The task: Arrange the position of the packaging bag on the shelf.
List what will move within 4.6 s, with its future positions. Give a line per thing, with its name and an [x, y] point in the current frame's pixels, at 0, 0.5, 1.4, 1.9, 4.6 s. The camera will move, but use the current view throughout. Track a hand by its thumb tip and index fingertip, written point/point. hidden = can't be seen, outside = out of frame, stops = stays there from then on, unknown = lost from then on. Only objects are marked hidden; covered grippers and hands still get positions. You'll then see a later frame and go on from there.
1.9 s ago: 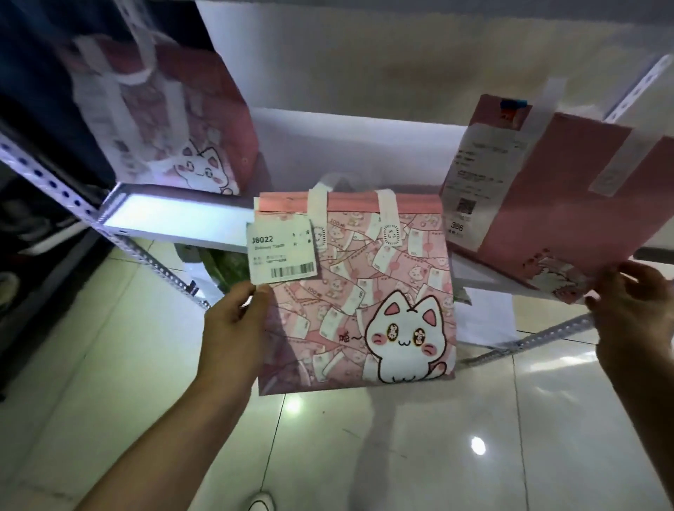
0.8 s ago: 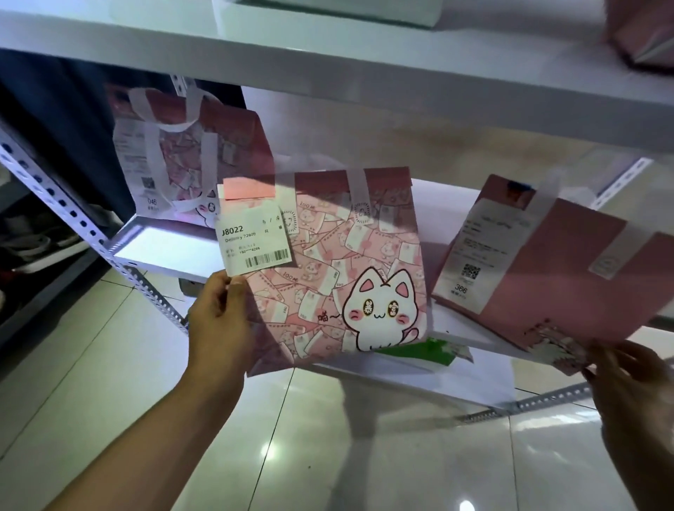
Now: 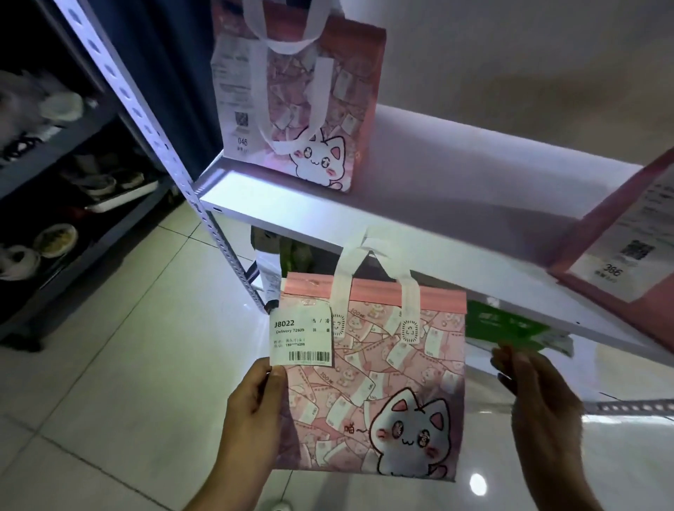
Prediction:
pink cat-print bag with J8022 ticket: [369, 377] [283, 396] [304, 390] [224, 399] hidden
left hand: [276, 371]/[294, 378] [217, 396]/[226, 391] [248, 385]/[255, 382] [170, 405]/[177, 395] unknown
right hand: [512, 355]/[492, 347] [364, 365]/[355, 355] [370, 354]/[365, 352] [274, 253]/[286, 254] unknown

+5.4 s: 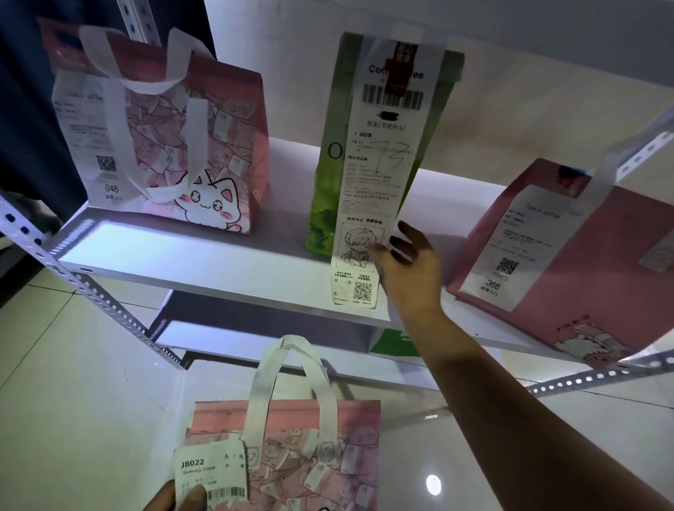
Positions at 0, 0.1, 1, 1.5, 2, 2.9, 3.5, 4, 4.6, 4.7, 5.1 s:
pink cat-print bag with J8022 ticket: hidden hidden [408, 419] [421, 428] [374, 472] [269, 339] [286, 321] [285, 318] [297, 329] stops
plain pink bag with 366 receipt: [563, 263] [563, 263] [574, 243] [567, 222] [554, 234] stops

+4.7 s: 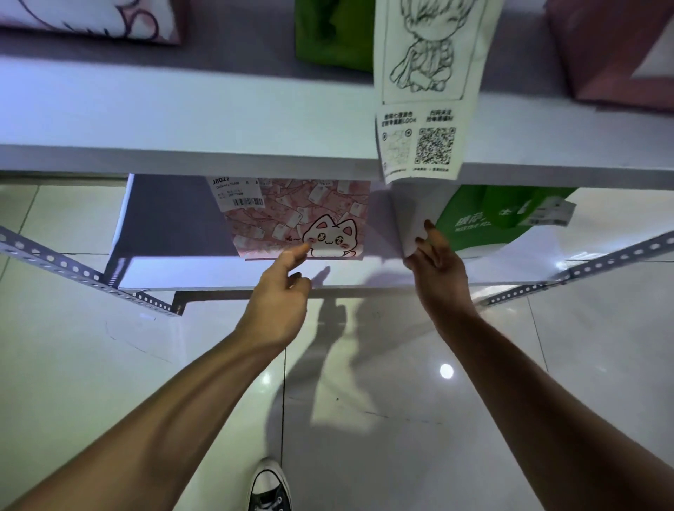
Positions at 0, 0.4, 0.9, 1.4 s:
tall green bag with long receipt: [379, 37] [379, 37] [379, 37] outside
left hand: [300, 277]/[312, 241] [322, 226]/[359, 174] outside outside
right hand: [407, 259]/[426, 223] [473, 261]/[475, 200] outside outside

